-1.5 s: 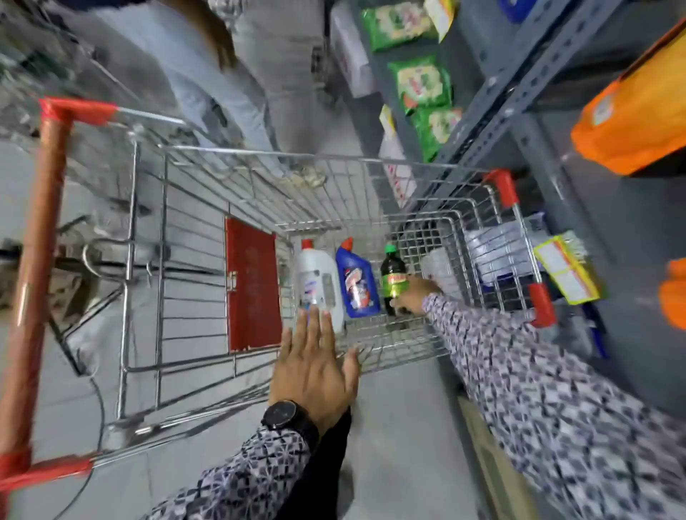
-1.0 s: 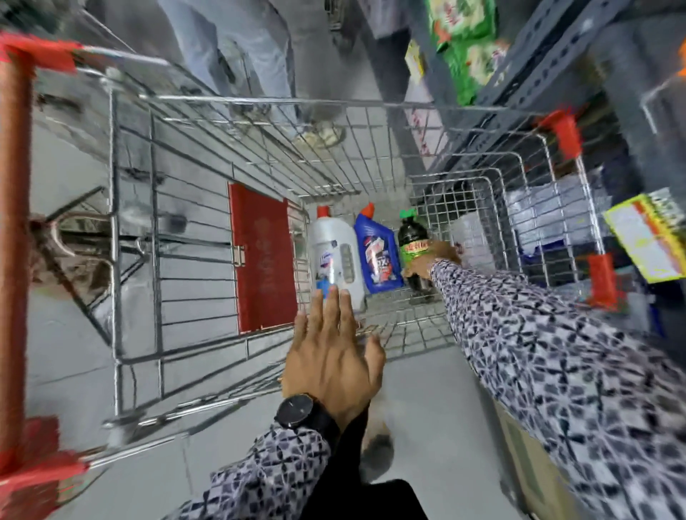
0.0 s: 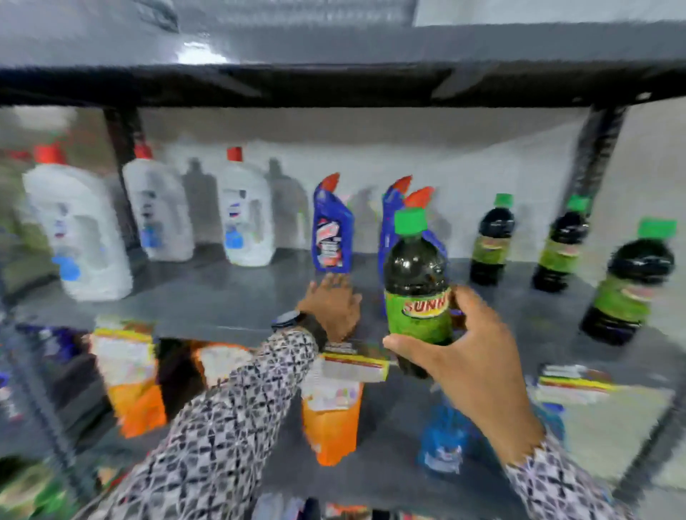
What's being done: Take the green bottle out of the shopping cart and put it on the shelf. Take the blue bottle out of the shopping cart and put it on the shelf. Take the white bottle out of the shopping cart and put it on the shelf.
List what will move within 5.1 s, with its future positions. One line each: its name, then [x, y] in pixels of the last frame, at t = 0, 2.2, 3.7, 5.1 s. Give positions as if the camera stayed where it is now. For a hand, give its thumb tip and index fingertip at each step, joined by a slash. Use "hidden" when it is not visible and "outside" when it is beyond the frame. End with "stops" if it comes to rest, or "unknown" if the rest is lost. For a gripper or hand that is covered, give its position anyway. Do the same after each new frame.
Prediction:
dark Sunny bottle with green cap and label: [417, 297] hidden [534, 290] hidden
blue Harpic bottle with red cap: hidden outside [407, 372] hidden
left hand: [356, 298]/[348, 284] outside [365, 389]/[373, 344] outside
right hand: [383, 343]/[421, 305] outside [428, 410]/[425, 361] outside

